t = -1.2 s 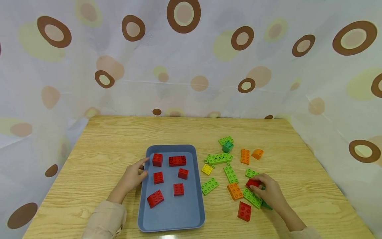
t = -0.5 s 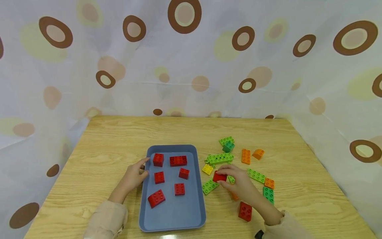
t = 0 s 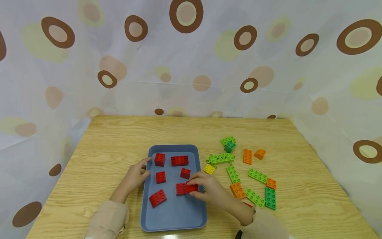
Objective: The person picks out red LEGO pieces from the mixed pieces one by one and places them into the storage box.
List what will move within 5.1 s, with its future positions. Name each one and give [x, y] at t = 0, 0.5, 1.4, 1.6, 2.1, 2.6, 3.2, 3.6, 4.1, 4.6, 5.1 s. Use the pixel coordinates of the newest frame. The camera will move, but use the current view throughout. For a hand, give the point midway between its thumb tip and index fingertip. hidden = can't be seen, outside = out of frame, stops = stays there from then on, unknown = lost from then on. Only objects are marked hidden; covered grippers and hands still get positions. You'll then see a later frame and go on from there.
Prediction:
red sloped LEGO brick: [192, 189] [185, 204] stops
red curved LEGO brick: [247, 210] [247, 210] [247, 210] [247, 210] [247, 210] [247, 210] [248, 213] [248, 213] [242, 206] [228, 193] [193, 190]
right hand: [192, 187] [186, 202] [190, 200] [199, 192] [225, 183] [241, 201] [240, 209] [240, 209] [236, 202] [224, 191] [191, 189]

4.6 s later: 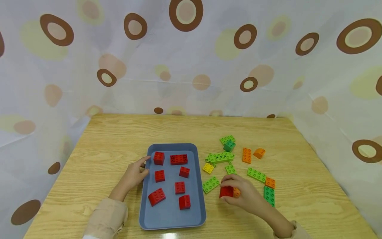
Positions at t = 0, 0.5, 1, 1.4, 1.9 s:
red curved LEGO brick: [226, 192] [191, 188] [169, 203] [169, 212] [168, 214]
right hand: [223, 190] [190, 188] [169, 204] [169, 213] [167, 215]

